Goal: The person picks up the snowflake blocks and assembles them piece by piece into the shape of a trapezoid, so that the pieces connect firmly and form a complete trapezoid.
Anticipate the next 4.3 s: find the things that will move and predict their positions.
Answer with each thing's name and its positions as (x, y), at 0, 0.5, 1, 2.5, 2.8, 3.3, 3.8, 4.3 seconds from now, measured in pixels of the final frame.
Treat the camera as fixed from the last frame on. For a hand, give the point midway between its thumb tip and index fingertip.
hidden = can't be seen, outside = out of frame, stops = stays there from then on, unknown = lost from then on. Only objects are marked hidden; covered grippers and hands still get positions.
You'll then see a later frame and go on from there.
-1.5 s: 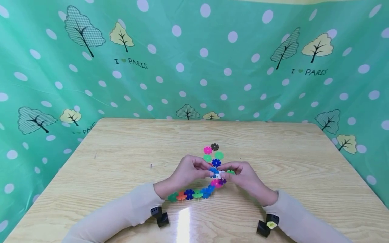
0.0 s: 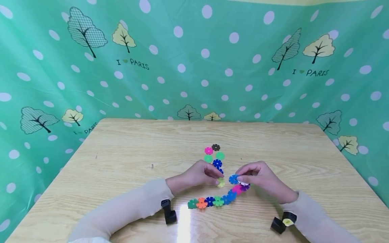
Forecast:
multicolored snowflake block chain: (233, 194) (235, 193) (235, 194) (220, 185) stops
light blue snowflake block: (234, 180) (235, 180) (235, 180) (221, 173) (221, 173) (221, 174) (222, 176) (223, 176)
yellow snowflake block: (221, 182) (219, 182) (212, 183) (208, 171) (211, 173) (213, 174) (215, 176) (217, 177)
left hand: (220, 181) (219, 184) (212, 185) (206, 170) (209, 171) (212, 173) (213, 175) (215, 175)
right hand: (236, 179) (238, 179) (237, 179) (223, 174) (223, 174) (223, 174) (223, 178) (224, 179)

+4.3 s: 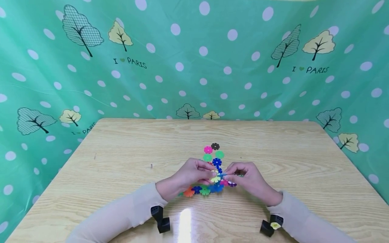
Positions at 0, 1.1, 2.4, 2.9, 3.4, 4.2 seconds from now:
dark green snowflake block: hidden (200, 163) (198, 164) (196, 163) (200, 162) (209, 170)
left hand: (215, 175) (198, 160) (198, 165) (195, 165) (197, 163) (206, 171)

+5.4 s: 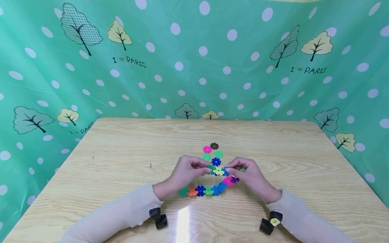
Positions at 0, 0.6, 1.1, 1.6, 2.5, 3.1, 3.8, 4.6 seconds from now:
multicolored snowflake block chain: (223, 186) (229, 191) (229, 195) (230, 198) (231, 199) (230, 199) (230, 198) (230, 194)
light blue snowflake block: (226, 172) (231, 177) (234, 182) (237, 184) (237, 184) (237, 185) (237, 184) (237, 181)
yellow snowflake block: (219, 171) (223, 174) (227, 178) stops
dark green snowflake block: (212, 169) (216, 172) (219, 174) (221, 176) (222, 176) (222, 176) (223, 176) (221, 174)
pink snowflake block: (207, 149) (207, 149) (207, 149) (207, 149) (207, 149) (207, 149) (201, 149) (200, 161)
left hand: (209, 170) (212, 172) (216, 173) (215, 172) (203, 149) (206, 148) (200, 149) (198, 162)

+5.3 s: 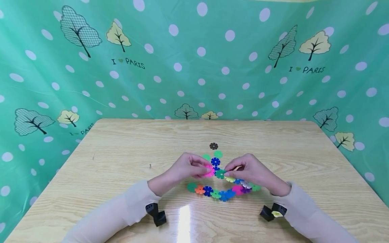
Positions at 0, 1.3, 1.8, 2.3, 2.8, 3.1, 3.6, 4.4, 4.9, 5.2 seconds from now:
pink snowflake block: (210, 171) (212, 175) (213, 177) (213, 177) (216, 174) stops
left hand: (208, 170) (211, 172) (212, 173) (214, 174) (204, 159) (203, 157) (205, 158) (204, 160) (200, 161) (199, 161)

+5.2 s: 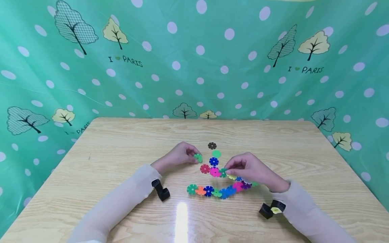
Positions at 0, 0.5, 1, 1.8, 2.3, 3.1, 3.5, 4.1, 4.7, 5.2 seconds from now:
multicolored snowflake block chain: (232, 190) (232, 190) (231, 190) (230, 196) (230, 201) (229, 203) (230, 206) (233, 208) (235, 209) (237, 209)
light blue snowflake block: (239, 179) (239, 179) (239, 178) (238, 182) (239, 187) (238, 189) (238, 191) (241, 193) stops
yellow snowflake block: (232, 177) (232, 177) (232, 176) (231, 178) (233, 183) (232, 184) (231, 186) (234, 187) stops
dark green snowflake block: (223, 173) (223, 173) (223, 172) (222, 174) (224, 180) (225, 181) (223, 184) (227, 183) (228, 184) (229, 185)
pink snowflake block: (215, 172) (215, 172) (216, 171) (216, 172) (216, 174) (218, 175) (218, 177) (221, 178) stops
light green snowflake block: (198, 158) (202, 165) (205, 168) (208, 167) (210, 169) (213, 170) (211, 171) (213, 173) (214, 174) (215, 176)
left hand: (197, 161) (200, 166) (204, 170) (206, 168) (209, 168) (211, 168) (211, 167) (208, 164) (203, 168) (202, 169)
right hand: (224, 173) (224, 173) (224, 172) (220, 172) (215, 176) stops

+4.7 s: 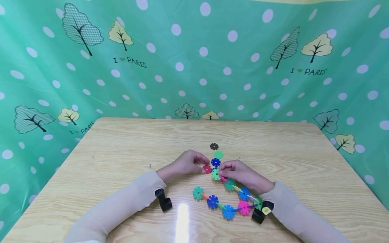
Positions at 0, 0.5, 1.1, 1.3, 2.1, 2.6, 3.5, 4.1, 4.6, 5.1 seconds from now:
left hand: (205, 169) (204, 170) (200, 169) (201, 168) (208, 172) (211, 174) (207, 156) (212, 146) (214, 147) (212, 149)

